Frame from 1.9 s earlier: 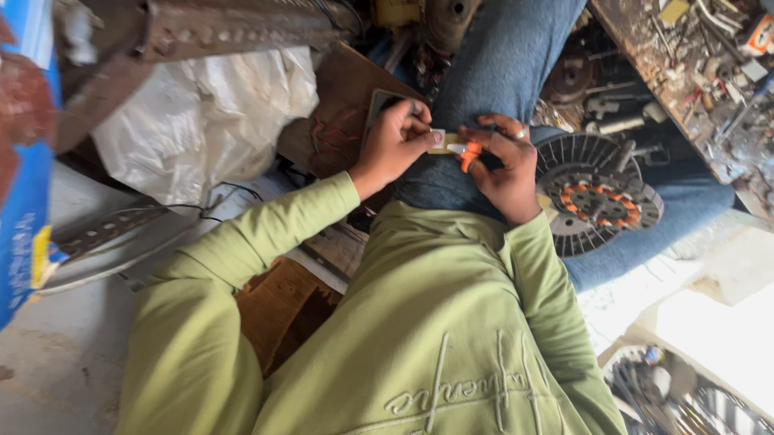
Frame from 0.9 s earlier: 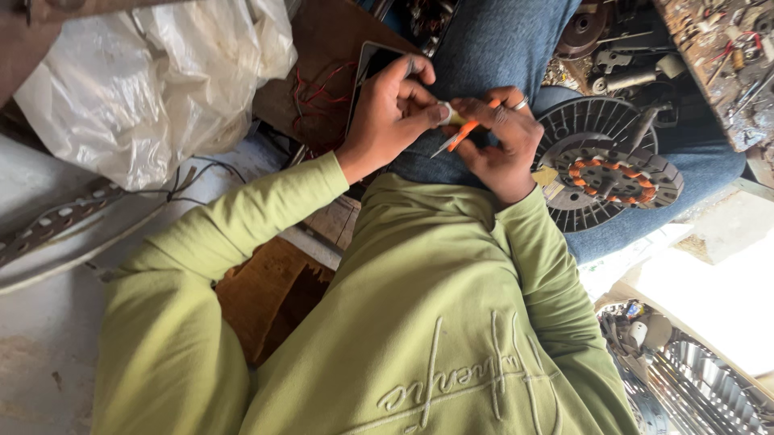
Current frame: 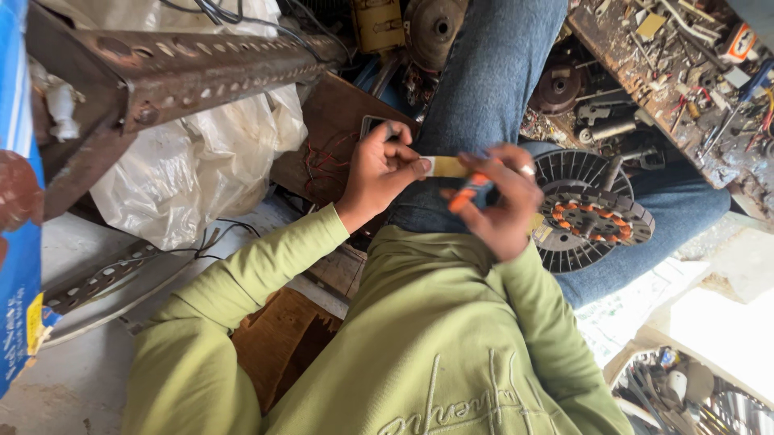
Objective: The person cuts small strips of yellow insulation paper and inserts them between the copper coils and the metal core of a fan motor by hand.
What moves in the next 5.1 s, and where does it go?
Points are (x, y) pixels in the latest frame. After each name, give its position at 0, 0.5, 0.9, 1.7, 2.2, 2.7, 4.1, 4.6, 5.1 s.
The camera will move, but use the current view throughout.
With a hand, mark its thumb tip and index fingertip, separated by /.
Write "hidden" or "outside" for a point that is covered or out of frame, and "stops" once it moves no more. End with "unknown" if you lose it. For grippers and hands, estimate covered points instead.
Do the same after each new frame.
orange-handled scissors: (466, 193) (439, 216) (438, 218) (435, 215) (428, 200) (500, 186) (450, 184) (484, 177) (482, 197)
yellow insulation paper strip: (450, 167) (487, 164) (485, 166) (481, 168) (461, 156) (565, 198) hidden hidden hidden
small white paper template piece: (427, 166) (427, 168) (426, 171) (424, 172) (412, 159) hidden hidden hidden hidden
left hand: (426, 161)/(411, 141) (424, 164)/(397, 151) (422, 167)/(394, 157) (421, 169)/(391, 160) (408, 155)/(385, 147) (504, 224)/(509, 220) (461, 186)/(464, 178) unknown
right hand: (451, 197)/(472, 162) (429, 240)/(419, 213) (425, 240)/(416, 213) (422, 235)/(417, 218) (421, 216)/(415, 216) (469, 200)/(465, 189) (445, 199)/(455, 167) (462, 197)/(460, 187) (466, 213)/(462, 203)

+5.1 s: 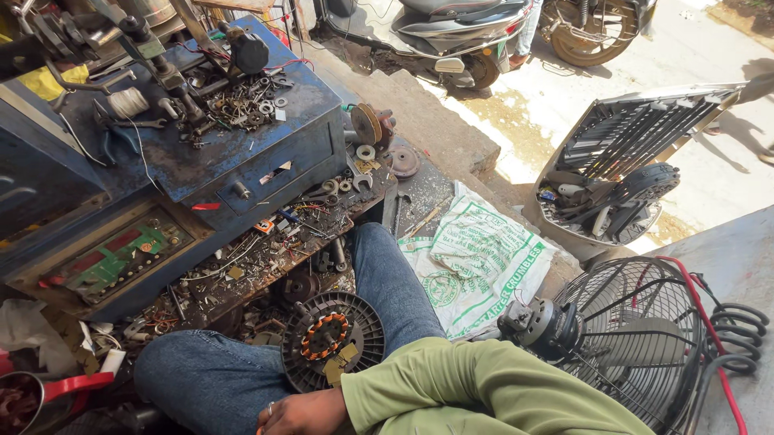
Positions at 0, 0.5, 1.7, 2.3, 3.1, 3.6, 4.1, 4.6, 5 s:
orange-handled scissors: (270, 433) outside outside (339, 395) (344, 408) (344, 405) (342, 402) (336, 407) (322, 420)
yellow insulation paper strip: hidden hidden hidden (325, 391) (319, 405) (321, 403) (317, 404) (307, 397) (253, 388)
small white paper template piece: hidden hidden hidden (321, 397) hidden hidden hidden hidden outside
left hand: (274, 415)/(262, 409) outside outside (311, 408)/(325, 406) (305, 414)/(322, 409) (309, 412)/(318, 407) (305, 422)/(310, 409) (294, 419)/(304, 412) outside
right hand: outside outside outside/(299, 434) (335, 406)/(319, 386) (328, 418)/(317, 396) (327, 421)/(313, 396) (324, 422)/(312, 392) (326, 420)/(309, 386) outside/(311, 414)

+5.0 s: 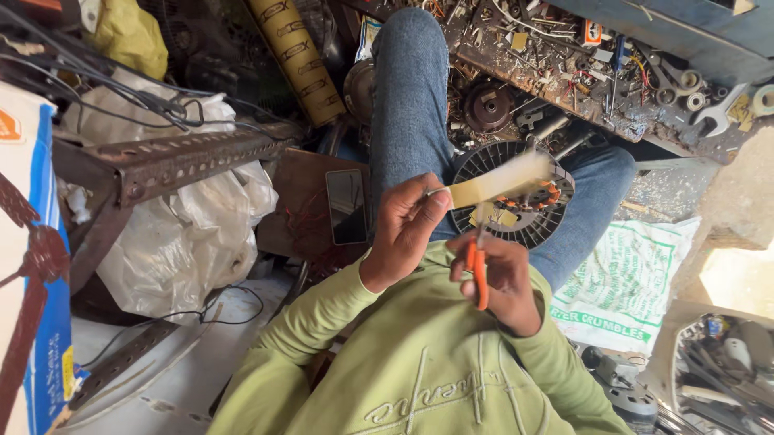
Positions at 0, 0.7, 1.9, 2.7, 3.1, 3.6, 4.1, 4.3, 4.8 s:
orange-handled scissors: (478, 260) (467, 255) (464, 252) (463, 246) (447, 287) (503, 226) (581, 245) (568, 236) (518, 236)
yellow insulation paper strip: (496, 181) (502, 194) (503, 196) (505, 201) (479, 198) (490, 230) (569, 251) (550, 238) (501, 238)
small white paper template piece: (443, 196) (448, 200) (450, 199) (447, 191) (432, 184) (456, 197) (474, 207) (471, 203) hidden
left hand: (442, 193)/(442, 211) (450, 197)/(447, 214) (452, 199)/(449, 216) (453, 194)/(460, 206) (439, 188)/(444, 201) (483, 219)/(489, 222) (479, 208)/(481, 197) (474, 208)/(473, 194) (503, 243)/(497, 235)
right hand: (467, 288)/(469, 243) (456, 280)/(442, 243) (452, 277)/(445, 253) (452, 271)/(451, 261) (453, 313)/(451, 300) (512, 244)/(513, 220) (593, 263)/(585, 236) (573, 251)/(567, 229) (528, 252)/(517, 233)

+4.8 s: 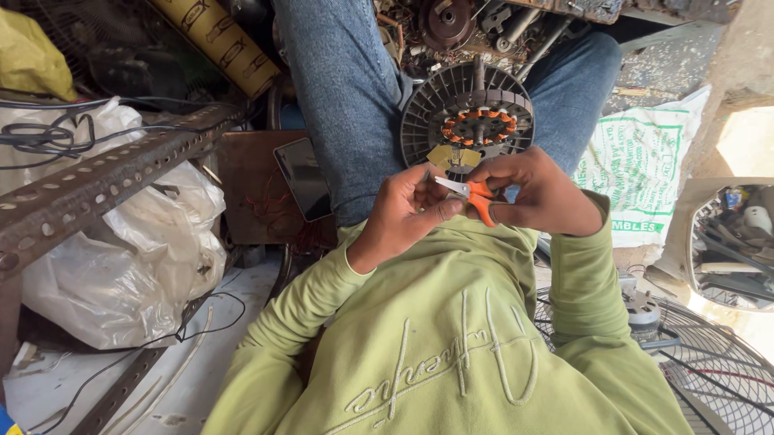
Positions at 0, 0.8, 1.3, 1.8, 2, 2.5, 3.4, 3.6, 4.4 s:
orange-handled scissors: (472, 195) (457, 219) (463, 224) (472, 224) (473, 226) (473, 222) (585, 189) (472, 217) (437, 220)
yellow insulation paper strip: (455, 199) (459, 194) (457, 203) (463, 203) (465, 202) (465, 201) (455, 162) (444, 150) (447, 160)
left hand: (458, 204)/(451, 197) (450, 195)/(447, 184) (448, 205)/(448, 197) (451, 206)/(450, 198) (451, 207)/(450, 200) (452, 204)/(450, 207) (413, 177)/(416, 183) (394, 169)/(402, 172) (396, 177)/(400, 184)
right hand: (486, 210)/(471, 190) (449, 206)/(461, 191) (445, 214)/(460, 197) (447, 215)/(470, 197) (449, 215)/(471, 199) (450, 218)/(469, 195) (531, 223)/(549, 180) (466, 243)/(456, 208) (427, 251)/(414, 218)

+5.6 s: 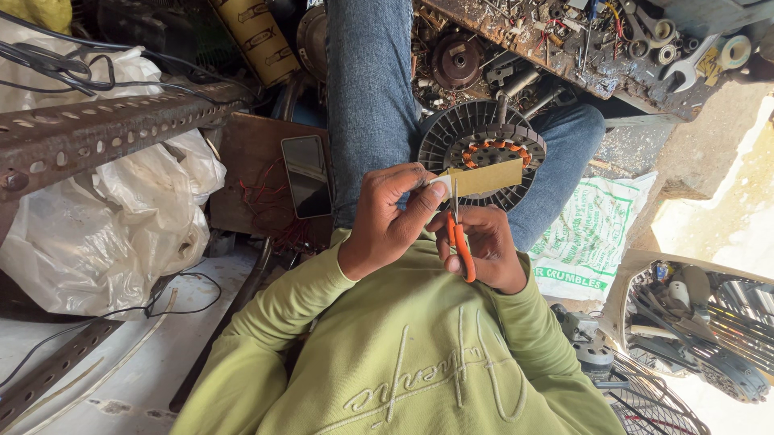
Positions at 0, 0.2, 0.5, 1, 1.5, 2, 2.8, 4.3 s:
orange-handled scissors: (458, 234) (456, 235) (455, 234) (453, 231) (444, 244) (530, 211) (536, 210) (498, 256)
yellow insulation paper strip: (485, 179) (484, 178) (482, 178) (479, 178) (456, 181) hidden hidden hidden
small white paper template piece: (441, 186) (440, 186) (440, 186) (437, 184) (418, 165) (450, 194) (446, 174) (467, 212)
left hand: (441, 184)/(437, 195) (439, 182)/(437, 193) (439, 184)/(437, 191) (439, 184)/(437, 193) (423, 163)/(418, 177) (452, 198)/(459, 182) (449, 177)/(448, 172) (469, 218)/(462, 216)
right hand: (448, 264)/(433, 230) (445, 263)/(434, 233) (441, 260)/(438, 240) (439, 256)/(436, 242) (435, 266)/(436, 255) (512, 223)/(520, 206) (511, 213)/(523, 198) (474, 249)/(510, 232)

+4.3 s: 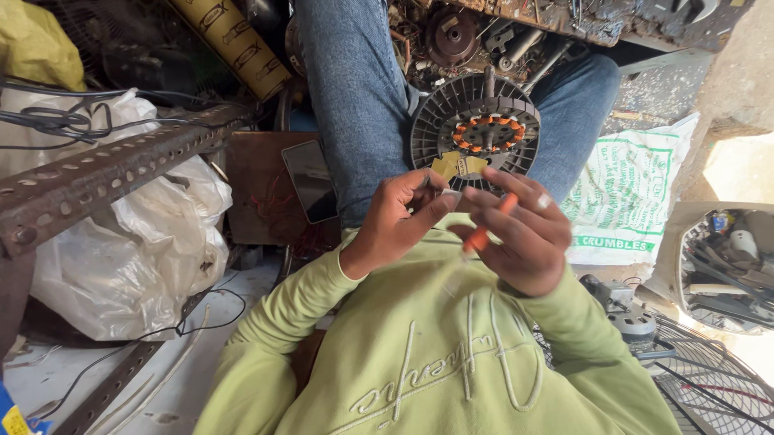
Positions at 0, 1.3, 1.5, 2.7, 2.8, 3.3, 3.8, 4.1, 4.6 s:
left hand: (452, 200)/(446, 199) (455, 204)/(454, 207) (455, 202)/(456, 207) (452, 206)/(443, 209) (452, 207)/(443, 209) (450, 205)/(441, 210) (448, 205)/(444, 217) (456, 214)/(449, 220) (462, 213)/(453, 221)
right hand: (457, 231)/(487, 210) (452, 216)/(475, 196) (450, 216)/(478, 196) (451, 221)/(488, 197) (452, 221)/(486, 198) (445, 222)/(481, 200) (449, 220)/(480, 201) (452, 225)/(480, 209) (455, 232)/(481, 210)

